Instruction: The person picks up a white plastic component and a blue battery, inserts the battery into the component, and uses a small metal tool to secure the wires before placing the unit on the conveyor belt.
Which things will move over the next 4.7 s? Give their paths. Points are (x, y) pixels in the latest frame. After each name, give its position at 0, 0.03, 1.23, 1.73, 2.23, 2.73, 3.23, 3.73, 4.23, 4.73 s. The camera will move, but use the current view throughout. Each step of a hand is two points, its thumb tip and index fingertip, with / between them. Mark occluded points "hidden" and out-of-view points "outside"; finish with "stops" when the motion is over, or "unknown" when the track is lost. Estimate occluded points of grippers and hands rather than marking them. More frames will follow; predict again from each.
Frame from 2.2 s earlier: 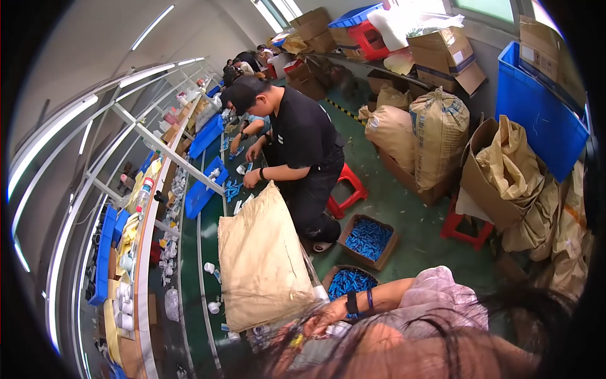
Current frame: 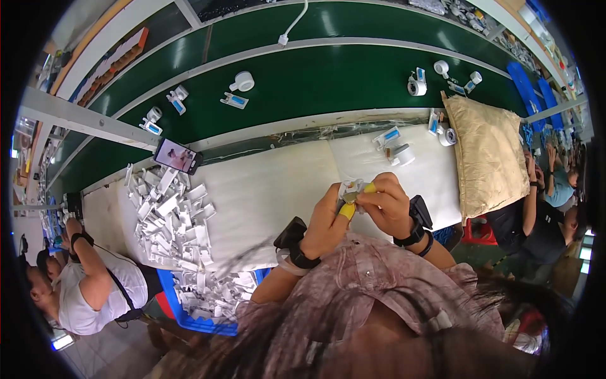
white mini fan assembly with blue battery: (351, 191) (348, 190) (312, 149) (263, 84) stops
white mini fan assembly with blue battery: (418, 83) (418, 83) (418, 83) (418, 83) (395, 86) (388, 114) (378, 188) (370, 193) (386, 184) (386, 183)
left hand: (347, 206)/(354, 192) (344, 204)/(352, 190) (312, 164)/(320, 164) (258, 130)/(254, 124) (259, 164)/(262, 156) (337, 163)/(324, 139) (356, 195)/(355, 180) (357, 189)/(362, 176) (369, 198)/(377, 181) (370, 196)/(375, 182)
right hand: (359, 204)/(359, 197) (357, 202)/(357, 195) (325, 168)/(323, 160) (362, 115)/(362, 107) (389, 77)/(395, 80) (379, 104)/(375, 112) (379, 195)/(373, 196) (381, 193)/(383, 187) (384, 196)/(387, 189) (380, 195)/(383, 185)

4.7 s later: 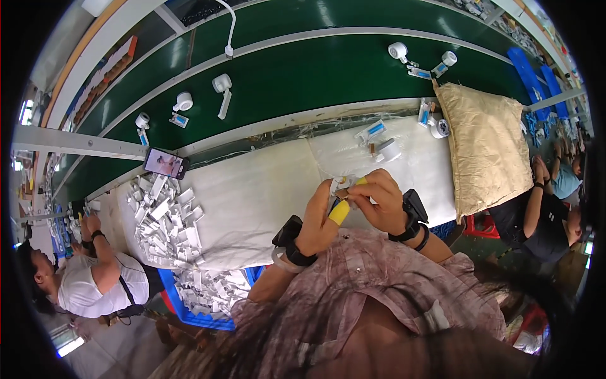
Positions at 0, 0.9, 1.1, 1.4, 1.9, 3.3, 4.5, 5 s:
white mini fan assembly with blue battery: (341, 192) (313, 133) (277, 101) (227, 78) stops
white mini fan assembly with blue battery: (382, 141) (382, 141) (377, 145) (375, 142) (342, 191) (337, 177) stops
left hand: (340, 200)/(346, 185) (295, 137)/(304, 143) (267, 106)/(269, 106) (300, 133)/(294, 117) (342, 186)/(338, 160) (333, 190)/(338, 170) (336, 196)/(340, 172) (340, 193)/(338, 173)
right hand: (352, 198)/(353, 189) (360, 145)/(357, 140) (377, 130)/(377, 126) (370, 156)/(379, 153) (351, 174)/(352, 178) (350, 186)/(349, 178) stops

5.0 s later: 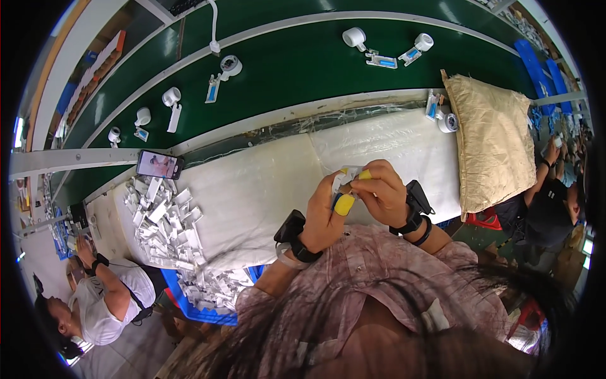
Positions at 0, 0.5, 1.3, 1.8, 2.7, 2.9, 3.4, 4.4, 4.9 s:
white mini fan assembly with blue battery: (346, 183) (341, 171) (218, 87) stops
white mini fan assembly with blue battery: (366, 49) (366, 49) (351, 43) (318, 138) (330, 179) (331, 178) (341, 172) (343, 173) (317, 135)
left hand: (346, 198)/(343, 175) (336, 178)/(341, 170) (250, 115)/(240, 109) (332, 171)/(310, 130) (327, 181)/(339, 167) (328, 174)/(340, 165) (335, 181)/(344, 167) (340, 182)/(344, 169) (302, 130)/(315, 136)
right hand: (354, 190)/(355, 183) (349, 180)/(349, 173) (363, 57)/(356, 53) (341, 154)/(340, 153) (356, 184)/(360, 179) (357, 173)/(360, 169) (353, 181)/(352, 175) (353, 183)/(353, 176) (353, 127)/(353, 118)

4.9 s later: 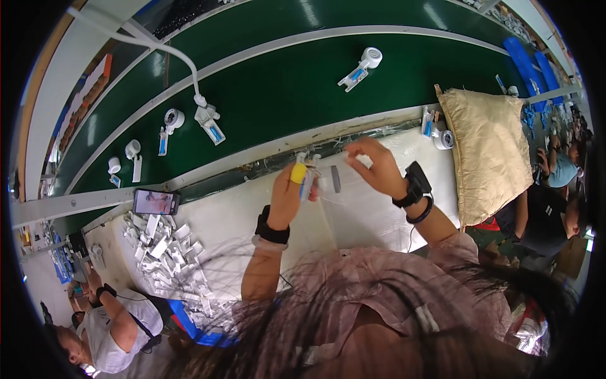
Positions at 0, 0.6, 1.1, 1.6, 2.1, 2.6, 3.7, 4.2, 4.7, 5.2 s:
white mini fan assembly with blue battery: (315, 177) (198, 140) stops
white mini fan assembly with blue battery: (363, 67) (357, 69) (336, 190) (317, 247) (310, 261) (307, 263) (308, 271) (302, 273) (311, 241) (255, 116)
left hand: (299, 168)/(312, 171) (258, 144)/(248, 131) (320, 198)/(299, 167) (311, 222)/(319, 205) (313, 225)/(318, 211) (322, 239)/(322, 216) (327, 241)/(327, 220) (326, 239)/(323, 220) (317, 220)/(324, 208) (232, 129)/(229, 121)
right hand: (351, 160)/(350, 151) (360, 77)/(355, 70) (339, 178)/(336, 180) (341, 220)/(333, 214) (337, 228)/(336, 222) (336, 235)/(334, 228) (337, 233)/(334, 232) (336, 233)/(333, 232) (331, 220)/(329, 216) (433, 122)/(440, 115)

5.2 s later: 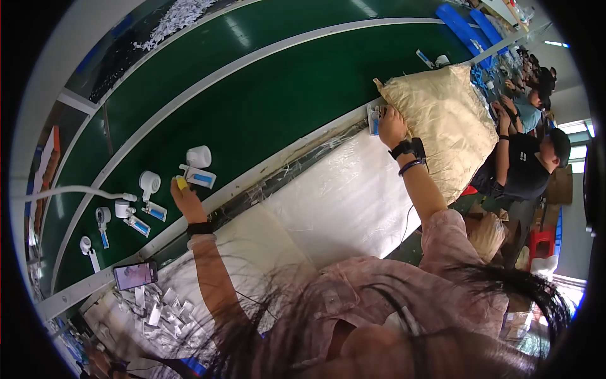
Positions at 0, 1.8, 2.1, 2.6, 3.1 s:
white mini fan assembly with blue battery: (198, 168) (167, 192) stops
white mini fan assembly with blue battery: (378, 120) (314, 261) (318, 256) (317, 252) (315, 243)
left hand: (182, 182)/(178, 175) (308, 254)/(312, 238) (313, 255)/(319, 242) (319, 255)/(319, 239) (317, 249)/(313, 230)
right hand: (380, 117)/(385, 108) (326, 253)/(324, 250) (327, 250)/(325, 248) (328, 246)/(326, 243) (327, 242)/(325, 239)

